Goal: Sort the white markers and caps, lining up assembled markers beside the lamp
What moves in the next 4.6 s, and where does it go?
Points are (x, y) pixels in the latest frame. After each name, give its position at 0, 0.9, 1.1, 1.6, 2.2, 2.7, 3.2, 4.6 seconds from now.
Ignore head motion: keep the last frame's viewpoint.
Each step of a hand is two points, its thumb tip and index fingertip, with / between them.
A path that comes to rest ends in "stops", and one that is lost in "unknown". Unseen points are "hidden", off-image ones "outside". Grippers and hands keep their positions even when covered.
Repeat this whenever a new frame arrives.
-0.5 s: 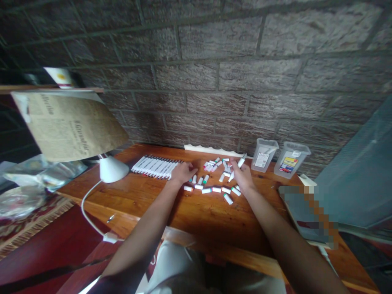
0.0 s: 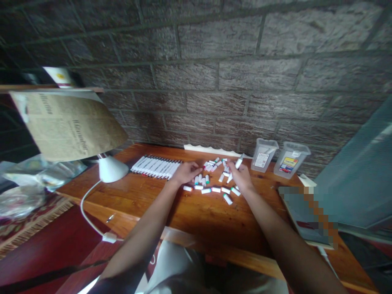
white marker: (236, 168) (235, 167) (236, 168) (235, 167) (231, 168) (228, 168) (225, 172) (221, 174)
left hand: (203, 169)/(201, 172) (211, 178)/(208, 174) (210, 180)/(210, 177) (211, 181)/(211, 177) (212, 180)/(211, 180) (212, 176)/(211, 178) (213, 177)/(212, 176) (213, 179)/(211, 181)
right hand: (228, 159)/(225, 166) (228, 159)/(226, 166) (228, 159)/(225, 166) (226, 161)/(223, 167) (221, 164)/(220, 173) (219, 167)/(218, 174) (215, 170)/(217, 178) (210, 176)/(212, 181)

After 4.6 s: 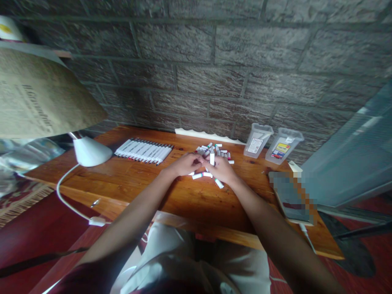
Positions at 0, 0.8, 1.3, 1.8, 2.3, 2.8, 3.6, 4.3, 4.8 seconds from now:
left hand: (204, 165)/(202, 167) (202, 167)/(203, 168) (202, 168)/(204, 168) (201, 167)/(202, 168) (198, 131)/(195, 143) (198, 142)/(201, 157) (200, 142)/(202, 159) (203, 144)/(202, 160) (205, 145)/(202, 162)

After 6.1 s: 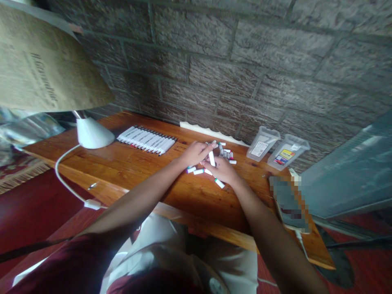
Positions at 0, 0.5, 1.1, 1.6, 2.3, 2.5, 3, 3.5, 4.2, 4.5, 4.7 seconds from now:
white marker: (212, 158) (212, 159) (212, 159) (211, 160) (211, 158) (212, 158) (211, 156) (214, 150) (249, 141) stops
left hand: (216, 146)/(208, 160) (216, 146)/(208, 159) (216, 146)/(208, 159) (215, 146)/(205, 159) (214, 145)/(204, 159) (213, 145)/(205, 159) (211, 141)/(205, 157) (210, 136)/(207, 153) (213, 147)/(209, 157) (215, 152)/(214, 153) (217, 161)/(218, 158)
right hand: (203, 163)/(202, 164) (203, 164)/(202, 164) (203, 163)/(203, 165) (203, 164)/(203, 165) (203, 163)/(206, 169) (204, 162)/(207, 168) (205, 160)/(205, 162) (207, 156)/(208, 165) (245, 135)/(237, 141) (241, 136)/(238, 138) unknown

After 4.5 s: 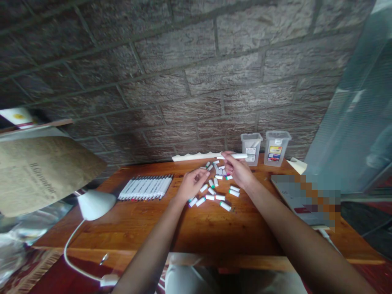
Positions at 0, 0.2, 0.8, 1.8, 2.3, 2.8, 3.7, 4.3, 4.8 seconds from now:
white marker: (233, 156) (233, 157) (233, 160) (225, 168) (221, 168) (230, 161) (232, 162) (231, 162) (230, 165)
white marker cap: hidden hidden (204, 175) (196, 169) (200, 170) (195, 168) hidden hidden hidden
white marker cap: hidden hidden hidden (190, 202) (190, 202) (190, 202) (190, 202) (190, 202) (198, 183)
left hand: (209, 177)/(210, 177) (214, 184)/(215, 181) (205, 178)/(207, 176) (195, 166)/(197, 171) (198, 166)/(198, 176) (194, 164)/(196, 170) (211, 185)/(212, 184) (196, 197)/(191, 198) (201, 188)/(203, 184)

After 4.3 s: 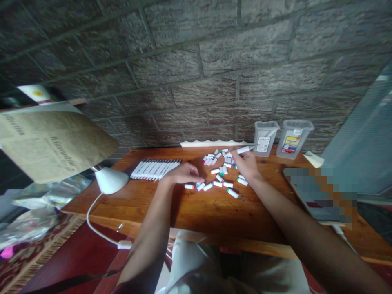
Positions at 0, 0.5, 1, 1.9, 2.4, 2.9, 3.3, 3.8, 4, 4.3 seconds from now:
white marker: (242, 150) (241, 153) (235, 155) (237, 153) (235, 153) (229, 160) (226, 157) (237, 152) (233, 157) (229, 160)
white marker cap: (201, 186) (207, 167) (209, 160) (209, 160) stops
left hand: (204, 181)/(199, 182) (209, 173)/(211, 170) (215, 167)/(214, 163) stops
right hand: (231, 150)/(230, 157) (230, 149)/(228, 153) (223, 154)/(221, 154) (229, 151)/(226, 150) (226, 152)/(224, 151) (219, 160)/(215, 160) (220, 158)/(217, 156) (229, 151)/(228, 152) (223, 156)/(220, 156) (219, 160)/(216, 160)

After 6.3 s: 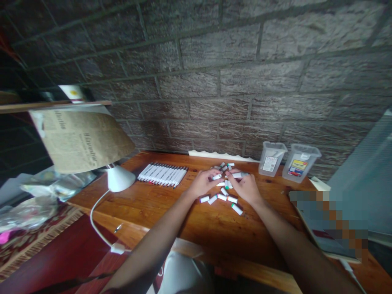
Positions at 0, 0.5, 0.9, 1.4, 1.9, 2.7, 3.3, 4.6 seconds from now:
white marker: (236, 175) (236, 175) (235, 176) (233, 177) (231, 178) (229, 180) (229, 181) (228, 183)
left hand: (223, 181)/(223, 177) (223, 181)/(221, 179) (223, 182)/(222, 180) (223, 183)/(223, 181) (224, 184)/(222, 183) (224, 186)/(220, 186) (224, 187)/(220, 187) (223, 188)/(218, 189)
right hand: (228, 174)/(224, 176) (228, 174)/(225, 178) (228, 175)/(224, 178) (225, 177)/(222, 180) (224, 179)/(221, 182) (222, 180)/(220, 183) (222, 180)/(220, 184) (221, 185)/(218, 185)

